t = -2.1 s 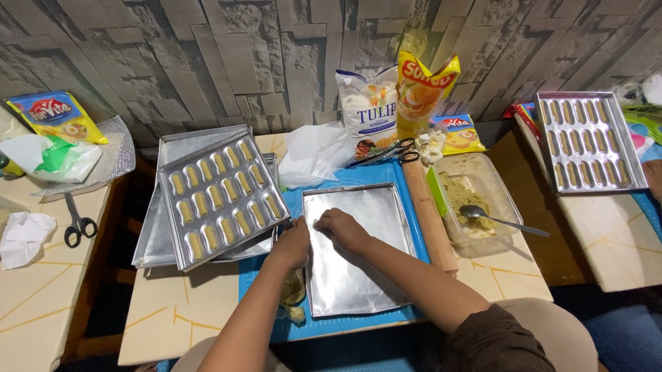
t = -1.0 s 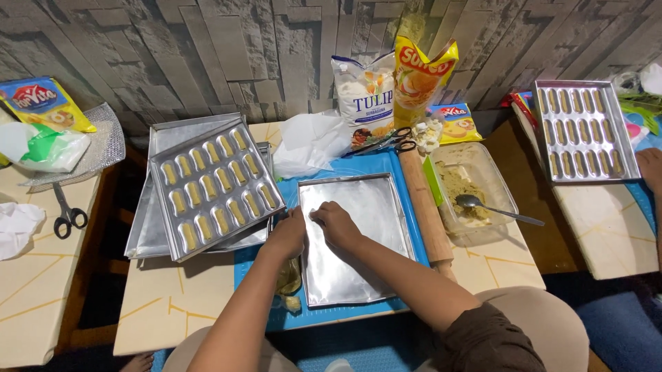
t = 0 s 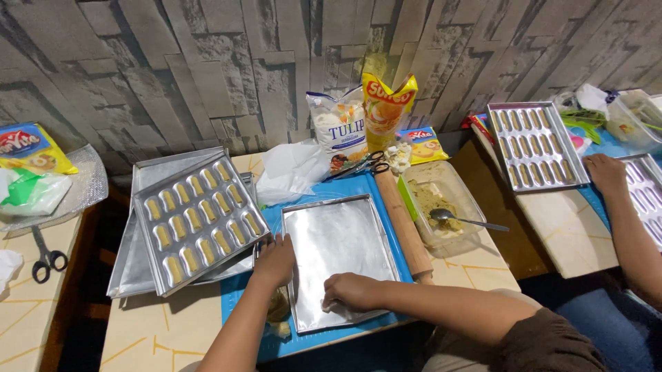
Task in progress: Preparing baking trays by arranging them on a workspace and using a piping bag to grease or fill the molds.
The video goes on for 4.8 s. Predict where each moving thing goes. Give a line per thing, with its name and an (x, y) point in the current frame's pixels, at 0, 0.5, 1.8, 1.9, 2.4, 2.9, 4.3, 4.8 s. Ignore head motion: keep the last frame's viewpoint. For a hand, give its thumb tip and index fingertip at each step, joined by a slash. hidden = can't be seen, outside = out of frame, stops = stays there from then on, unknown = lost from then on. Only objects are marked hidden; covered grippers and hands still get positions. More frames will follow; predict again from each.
piping bag filled with dough: (276, 305) (276, 305) (276, 305) (276, 305) (276, 305) (277, 300) (281, 298) (289, 296)
small white tissue wad: (328, 305) (396, 167) (404, 145) (405, 143) hidden hidden hidden hidden
left hand: (279, 265)/(285, 234) (302, 282)/(302, 245) (311, 276)/(302, 248) (314, 275)/(306, 247) (326, 272)/(321, 243) (277, 266)/(275, 262) (287, 283)/(270, 269) (295, 279)/(282, 261)
right hand: (333, 307)/(323, 308) (398, 165)/(395, 164) (412, 145)/(405, 150) (412, 145)/(408, 148) (421, 168)/(412, 164) (400, 228)/(394, 224) (389, 242)/(387, 241) (389, 264)/(384, 257)

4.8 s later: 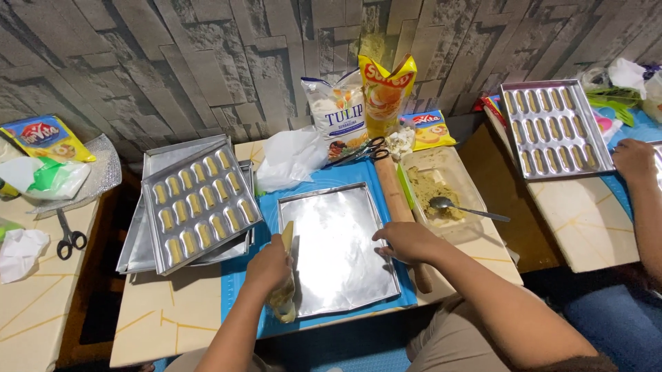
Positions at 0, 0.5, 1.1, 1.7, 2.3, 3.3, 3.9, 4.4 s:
piping bag filled with dough: (282, 277) (286, 273) (289, 268) (292, 269) (288, 266) (286, 263) (296, 256) (315, 233)
left hand: (288, 261)/(277, 244) (293, 252)/(283, 238) (296, 250)/(285, 232) (299, 251)/(288, 232) (293, 251)/(284, 230) (296, 244)/(282, 228) (307, 233)/(298, 220) (304, 206)/(300, 210)
right hand: (381, 250)/(377, 243) (382, 254)/(384, 246) (380, 240)/(389, 242) (382, 239)/(388, 232) (382, 237)/(387, 234) (373, 235)/(375, 229) (365, 231)/(364, 227) (331, 260)/(334, 222)

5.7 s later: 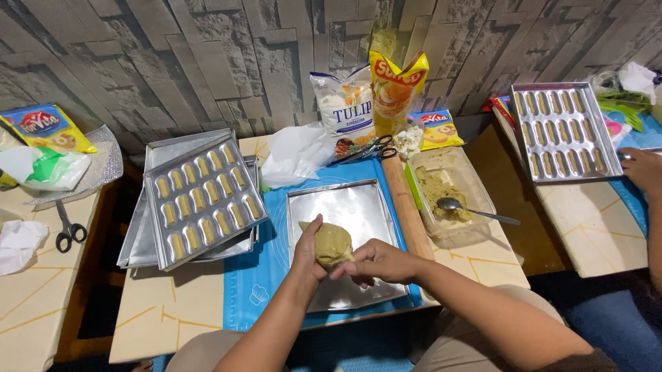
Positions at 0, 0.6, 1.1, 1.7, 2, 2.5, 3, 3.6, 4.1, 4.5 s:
piping bag filled with dough: (331, 244) (325, 223) (329, 225) (324, 236) (325, 233) (323, 234) (324, 235) (323, 235) (325, 235) (330, 231)
left hand: (321, 220)/(330, 230) (305, 215)/(297, 223) (305, 210)/(296, 215) (315, 211)/(308, 212) (326, 214)/(309, 209) (321, 213)/(301, 220) (323, 213)/(301, 228) (335, 216)/(308, 221) (324, 217)/(316, 212) (323, 211)/(327, 224)
right hand: (344, 264)/(336, 276) (347, 233)/(350, 214) (366, 229)/(366, 210) (338, 252)/(358, 268) (341, 241)/(355, 259) (345, 248)/(345, 224) (342, 246)/(340, 222) (343, 256)/(349, 258) (336, 256)/(336, 286) (332, 258)/(347, 249)

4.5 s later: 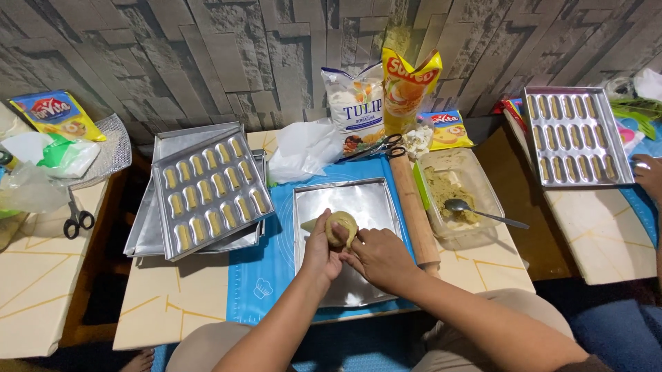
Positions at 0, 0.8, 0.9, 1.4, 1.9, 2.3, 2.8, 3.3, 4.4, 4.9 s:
flat metal baking tray: (353, 243) (353, 243) (353, 243) (353, 243) (353, 243) (353, 243) (353, 243) (353, 244) (358, 263) (358, 258)
piping bag filled with dough: (338, 228) (335, 226) (336, 225) (330, 231) (331, 230) (335, 231) (350, 215) (398, 186) (393, 195) (348, 224)
left hand: (331, 208)/(335, 221) (346, 213)/(311, 214) (348, 213)/(313, 211) (331, 210)/(319, 216) (335, 211)/(327, 220) (338, 210)/(330, 218) (333, 204)/(340, 209) (308, 223)/(299, 209) (302, 248)/(292, 224) (334, 207)/(344, 215)
right hand: (340, 255)/(355, 247) (349, 250)/(374, 237) (349, 249)/(376, 243) (328, 258)/(349, 260) (326, 252)/(349, 261) (337, 236)/(349, 260) (366, 205)/(368, 231) (420, 171)/(422, 194) (410, 177)/(410, 199) (353, 216)/(361, 243)

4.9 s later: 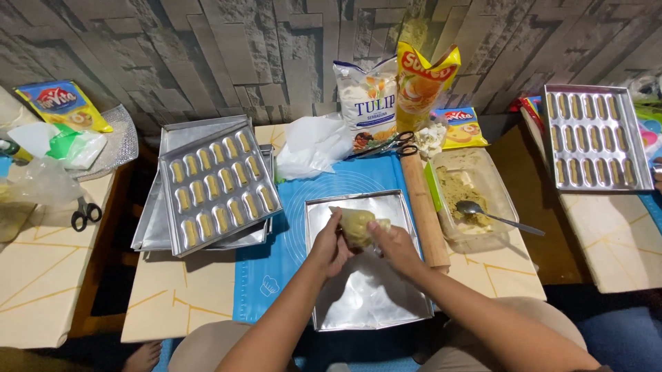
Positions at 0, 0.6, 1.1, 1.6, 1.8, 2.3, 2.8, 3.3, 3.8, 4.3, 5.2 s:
piping bag filled with dough: (357, 226) (333, 237) (332, 236) (333, 236) (333, 236) (332, 237) (332, 238) (333, 241) (334, 244) (334, 247) (336, 252)
left hand: (343, 209)/(353, 216) (336, 217)/(337, 230) (334, 220)/(334, 228) (333, 220)/(333, 228) (333, 219)/(332, 228) (331, 221)/(333, 230) (330, 222)/(333, 232) (331, 226)/(333, 236) (332, 229)/(334, 240) (332, 233)/(335, 242) (332, 238)/(336, 247)
right hand: (363, 219)/(370, 247) (331, 258)/(338, 265) (330, 257)/(335, 264) (329, 255)/(334, 261) (329, 255)/(334, 260) (330, 255)/(334, 262) (330, 256)/(339, 266) (331, 258)/(338, 267) (331, 261)/(340, 270) (332, 265)/(342, 274) (333, 270)/(343, 279)

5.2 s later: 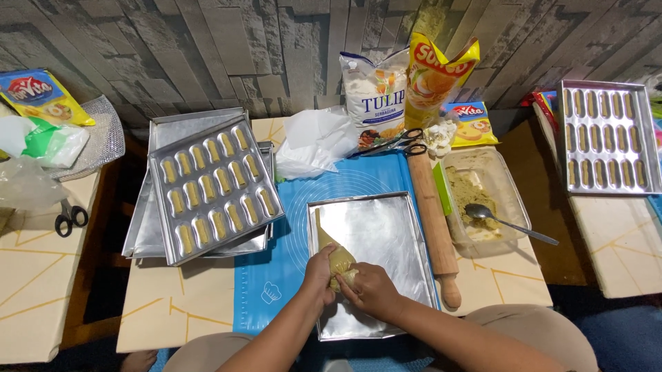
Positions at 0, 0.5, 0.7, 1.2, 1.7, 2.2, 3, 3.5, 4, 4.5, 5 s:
piping bag filled with dough: (339, 259) (340, 263) (340, 263) (341, 265) (341, 265) (341, 264) (343, 263) (346, 261) (349, 256) (355, 251) (354, 252)
right hand: (337, 281)/(348, 289) (338, 284)/(349, 291) (339, 284)/(348, 290) (339, 285)/(350, 293) (339, 285)/(352, 294) (340, 282)/(350, 292) (344, 275)/(349, 289) (346, 269)/(351, 285) (362, 249)/(357, 267) (368, 244)/(363, 255) (363, 251)/(358, 262)

